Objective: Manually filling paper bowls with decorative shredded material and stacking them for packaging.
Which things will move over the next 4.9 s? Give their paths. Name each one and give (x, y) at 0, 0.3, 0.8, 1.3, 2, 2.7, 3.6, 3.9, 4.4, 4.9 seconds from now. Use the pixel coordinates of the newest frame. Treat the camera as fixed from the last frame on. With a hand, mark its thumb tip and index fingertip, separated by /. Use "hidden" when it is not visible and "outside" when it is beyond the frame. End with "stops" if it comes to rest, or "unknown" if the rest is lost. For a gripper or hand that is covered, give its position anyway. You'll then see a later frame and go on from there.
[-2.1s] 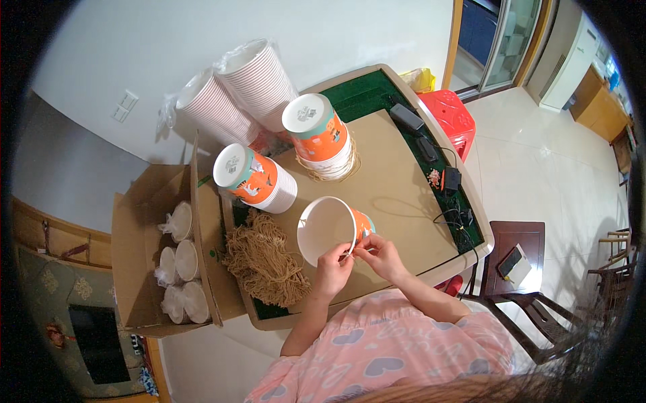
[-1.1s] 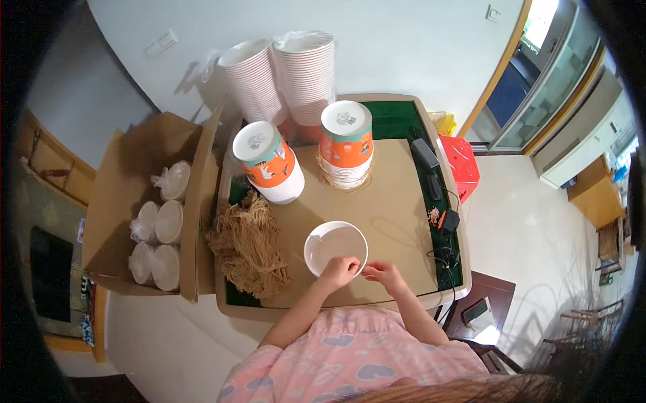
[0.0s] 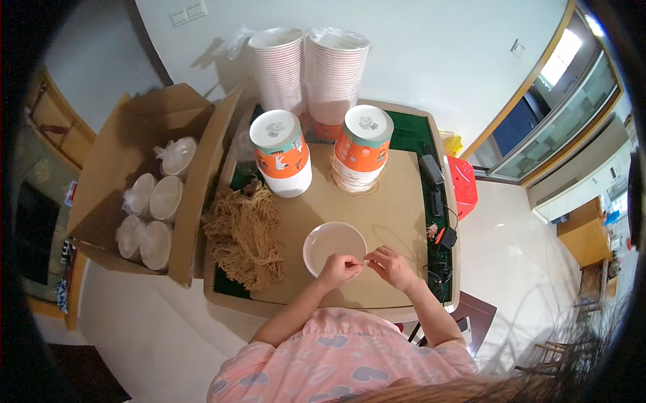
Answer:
piece of jute twine: (364, 263) (365, 265) (356, 258) (357, 258) (358, 263) (352, 263) stops
left hand: (362, 267)/(359, 266) (362, 269)/(360, 268) (340, 259)/(341, 244) (349, 261)/(351, 256) (351, 260)/(354, 265) (348, 260)/(350, 259) (343, 261)/(343, 260) stops
right hand: (373, 265)/(370, 258) (371, 266)/(372, 263) (364, 260)/(365, 258) (362, 259)/(364, 257) (362, 264)/(363, 262) (357, 265)/(358, 262) stops

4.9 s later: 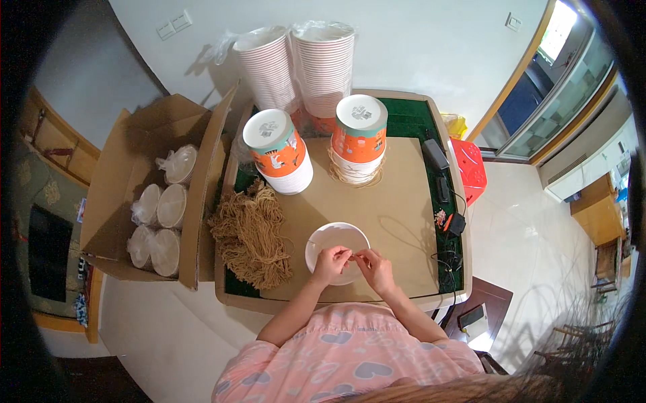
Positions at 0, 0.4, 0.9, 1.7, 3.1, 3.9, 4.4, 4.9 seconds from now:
orange printed paper bucket: (338, 251) (339, 261) (336, 258) (342, 267) (368, 78) (360, 130) stops
piece of jute twine: (353, 257) (354, 253) (360, 249) (368, 257) hidden hidden hidden hidden
left hand: (350, 253)/(351, 254) (349, 249)/(348, 250) (355, 253)/(354, 253) (359, 262)/(360, 263) (334, 90)/(332, 87) (329, 173)/(329, 165) (302, 204)/(298, 190) (258, 176)/(259, 176)
right hand: (359, 259)/(360, 256) (359, 258)/(360, 255) (364, 252)/(365, 249) (375, 256)/(377, 253) (412, 90)/(406, 78) (388, 171)/(382, 165) (379, 191)/(375, 185) (316, 161)/(313, 159)

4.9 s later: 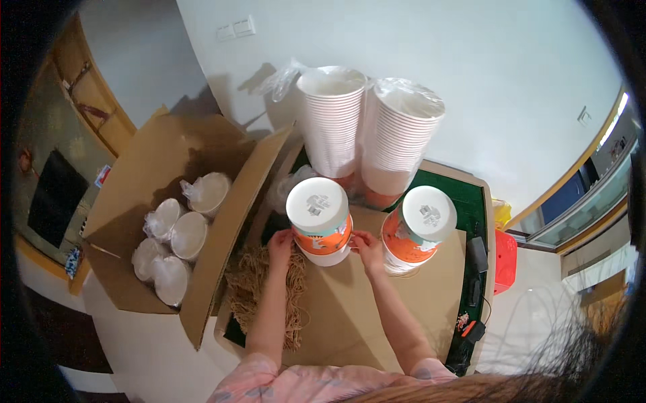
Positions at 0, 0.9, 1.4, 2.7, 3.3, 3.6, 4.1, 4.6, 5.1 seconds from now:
orange printed paper bucket: (320, 215) (310, 235) (374, 329) (374, 328) (374, 328) (374, 328) (369, 323) (362, 328) (366, 327)
piece of jute twine: hidden hidden hidden hidden (340, 364) (361, 364) (385, 340) (368, 341) (369, 340)
left hand: (289, 233)/(290, 232) (274, 225)/(278, 222) (278, 289)/(277, 288) (352, 387)/(351, 382) (335, 363)/(338, 361) (357, 358)/(358, 356) (374, 333)/(378, 323) (359, 340)/(366, 327) (362, 342)/(370, 331)
right hand: (356, 237)/(353, 233) (365, 228)/(360, 225) (391, 350)/(389, 348) (352, 378)/(345, 370) (345, 366)/(344, 362) (372, 363)/(370, 363) (390, 337)/(387, 337) (373, 341)/(373, 339) (374, 341)/(372, 340)

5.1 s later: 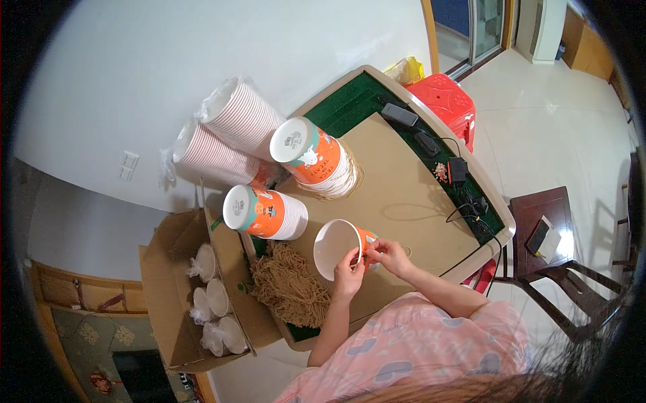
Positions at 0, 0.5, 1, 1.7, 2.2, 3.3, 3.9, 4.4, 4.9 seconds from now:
orange printed paper bucket: (343, 248) (348, 254) (346, 252) (345, 257) (348, 259) (348, 260) (354, 261) (352, 262) (349, 264)
piece of jute twine: (365, 255) (382, 254) (377, 256) (377, 248) (386, 252) (387, 249) (384, 267) (391, 262) (385, 256)
left hand: (361, 260)/(360, 248) (375, 251)/(374, 249) (373, 253)/(373, 252) (379, 248)/(372, 242) (381, 253)/(380, 243) (386, 251)/(384, 251) (380, 250)/(386, 259) (385, 261)/(384, 259) (383, 260)/(382, 258)
right hand: (368, 253)/(368, 252) (384, 247)/(383, 246) (380, 253)/(375, 245) (380, 248)/(368, 234) (383, 247)/(382, 226) (387, 244)/(390, 243) (383, 270)/(382, 267) (392, 249)/(392, 252) (389, 255)/(387, 254)

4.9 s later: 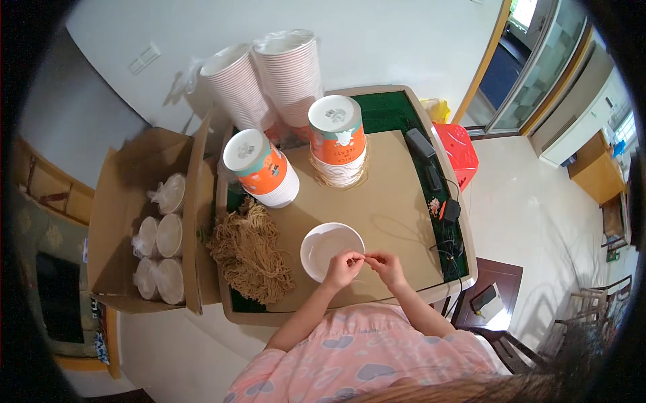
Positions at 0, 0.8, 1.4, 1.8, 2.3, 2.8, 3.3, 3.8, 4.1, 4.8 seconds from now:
orange printed paper bucket: (332, 252) (331, 252) (331, 252) (331, 254) (331, 255) (330, 255) (330, 255) (329, 254) (327, 253) (347, 232)
piece of jute twine: (364, 258) (362, 260) (354, 263) (356, 260) (353, 263) (352, 261) (351, 260) (357, 266) (363, 265) (370, 229)
left hand: (363, 261)/(362, 259) (359, 259)/(357, 257) (350, 256)/(352, 253) (354, 259)/(355, 254) (348, 258)/(347, 255) (345, 253)/(347, 252) (346, 253)/(343, 253) (354, 265)/(353, 267) (364, 279)/(364, 280) (352, 264)/(350, 263)
right hand: (368, 259)/(366, 257) (366, 257)/(363, 258) (360, 261)/(360, 258) (359, 261)/(359, 259) (359, 261)/(360, 260) (357, 260)/(359, 258) (356, 260)/(358, 260) (363, 262)/(362, 260) (363, 256)/(363, 253) (377, 213)/(375, 211)

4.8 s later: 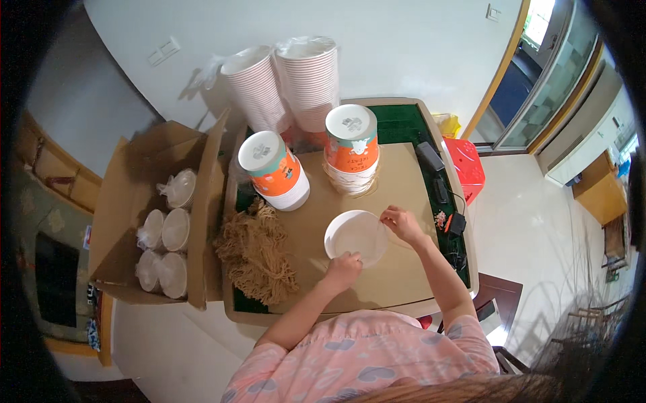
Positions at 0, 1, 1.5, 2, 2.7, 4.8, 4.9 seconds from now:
orange printed paper bucket: (355, 239) (357, 244) (355, 247) (340, 248) (369, 241) (345, 229) (345, 229)
piece of jute twine: (378, 237) (373, 239) (370, 240) (369, 244) (355, 226) (363, 249) (363, 249)
left hand: (357, 270)/(355, 269) (371, 275)/(367, 272) (368, 280)/(365, 275) (370, 261)/(365, 260) (338, 245)/(346, 238) (360, 250)/(360, 246) (360, 250)/(360, 245)
right hand: (385, 221)/(384, 219) (375, 221)/(375, 218) (373, 219)/(373, 221) (370, 234)/(371, 235) (366, 240)/(365, 234) (373, 256)/(370, 247) (374, 256)/(370, 247)

